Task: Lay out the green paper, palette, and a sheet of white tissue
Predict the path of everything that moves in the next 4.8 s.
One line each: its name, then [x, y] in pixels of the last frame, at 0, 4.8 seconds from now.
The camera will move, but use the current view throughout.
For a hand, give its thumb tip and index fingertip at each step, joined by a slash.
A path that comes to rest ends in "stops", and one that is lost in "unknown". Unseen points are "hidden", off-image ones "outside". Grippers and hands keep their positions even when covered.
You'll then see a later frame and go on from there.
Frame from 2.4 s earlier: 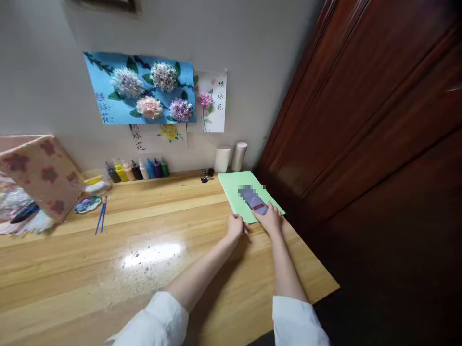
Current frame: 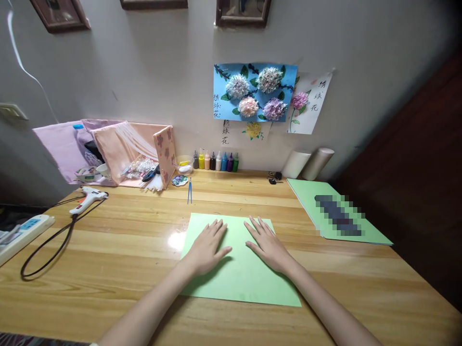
left hand: [230, 248]/[228, 225] [231, 230]/[238, 230]

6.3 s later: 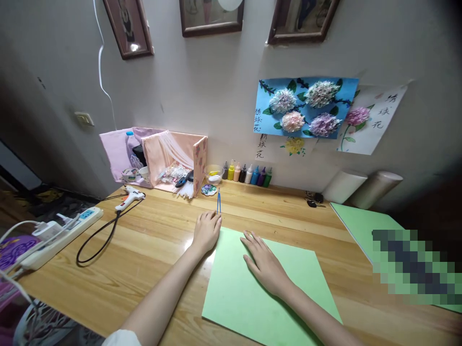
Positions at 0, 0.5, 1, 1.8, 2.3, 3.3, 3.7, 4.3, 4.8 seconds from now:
green paper sheet: [269, 286] [269, 286] [269, 286] [269, 286] [269, 286] [269, 286] [269, 286] [265, 276] [281, 267]
flower-shaped paint palette: [209, 189] [209, 189] [209, 189] [206, 189] [250, 220] [254, 224] [254, 225] [296, 224] [302, 224]
left hand: [220, 219]/[223, 216] [212, 218]/[214, 212] [214, 217]/[216, 211] [201, 208]/[208, 210] [215, 214]/[220, 217] [232, 231]/[234, 230] [241, 245]/[233, 233] [243, 230]/[233, 225] [246, 223]/[237, 218]
right hand: [245, 256]/[241, 239] [247, 256]/[240, 239] [252, 261]/[240, 246] [211, 191]/[211, 196] [263, 229]/[259, 232] [264, 234]/[260, 230] [265, 238]/[261, 234] [310, 231]/[308, 234] [350, 180]/[358, 170]

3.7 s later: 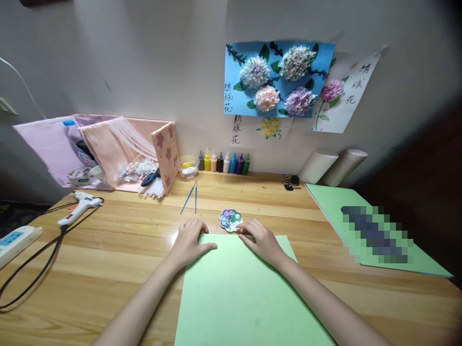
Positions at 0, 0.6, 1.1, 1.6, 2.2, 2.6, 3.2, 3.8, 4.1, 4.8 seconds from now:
green paper sheet: [245, 293] [248, 273] [257, 267] stops
flower-shaped paint palette: [231, 220] [273, 213] [279, 212] stops
white tissue roll: [318, 166] [318, 166] [317, 163] [314, 164] [265, 230] [236, 236] [223, 253] [249, 238] [278, 230] [316, 180]
white tissue sheet: hidden hidden hidden hidden hidden [236, 180] [208, 247] [217, 226] [244, 225] [241, 272]
left hand: [216, 246]/[207, 234] [219, 228]/[208, 223] [223, 219]/[213, 215] [227, 216]/[222, 206] [244, 215]/[242, 228] [216, 186]/[211, 199] [173, 170]/[166, 188] [177, 174]/[173, 160] [209, 202]/[190, 211] [221, 249]/[208, 243]
right hand: [242, 234]/[237, 230] [286, 219]/[284, 222] [322, 162]/[329, 151] [311, 160]/[330, 157] [337, 225]/[292, 185] [268, 193]/[244, 191] [250, 237]/[217, 230] [272, 215]/[237, 209] [300, 198]/[250, 193] [304, 179]/[324, 169]

